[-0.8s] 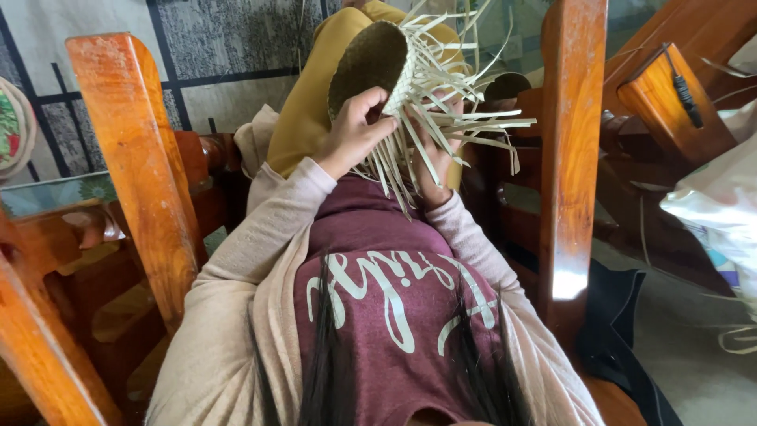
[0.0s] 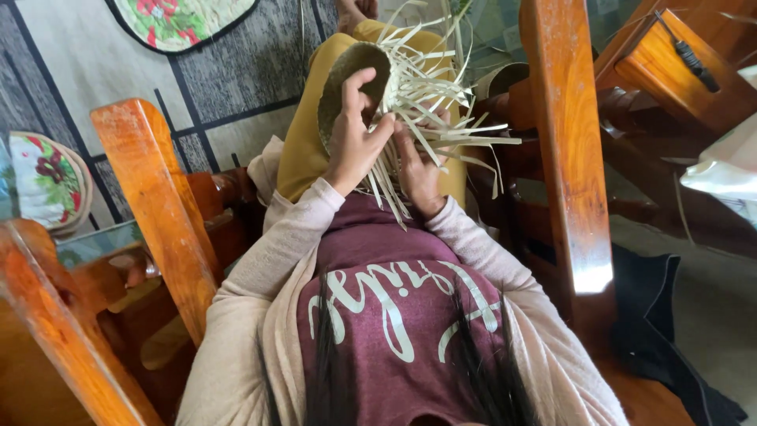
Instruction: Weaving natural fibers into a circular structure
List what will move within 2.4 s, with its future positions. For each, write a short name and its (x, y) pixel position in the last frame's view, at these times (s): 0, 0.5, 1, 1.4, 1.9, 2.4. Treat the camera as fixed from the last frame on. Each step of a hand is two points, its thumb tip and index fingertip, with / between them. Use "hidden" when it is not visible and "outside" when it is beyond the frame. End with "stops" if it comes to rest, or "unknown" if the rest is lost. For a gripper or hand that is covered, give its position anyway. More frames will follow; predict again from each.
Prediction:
partly woven round straw basket: (393, 97) (399, 90) (383, 77) (383, 71) (382, 72) (383, 81)
left hand: (392, 114)/(373, 77) (401, 67)/(367, 28) (384, 54)/(350, 30) (383, 56)/(358, 27) (378, 58)/(349, 23) (380, 68)/(360, 31)
right hand: (396, 135)/(418, 113) (403, 124)/(413, 116) (460, 134)/(459, 134) (394, 120)/(388, 97) (384, 124)/(390, 100) (388, 115)/(395, 92)

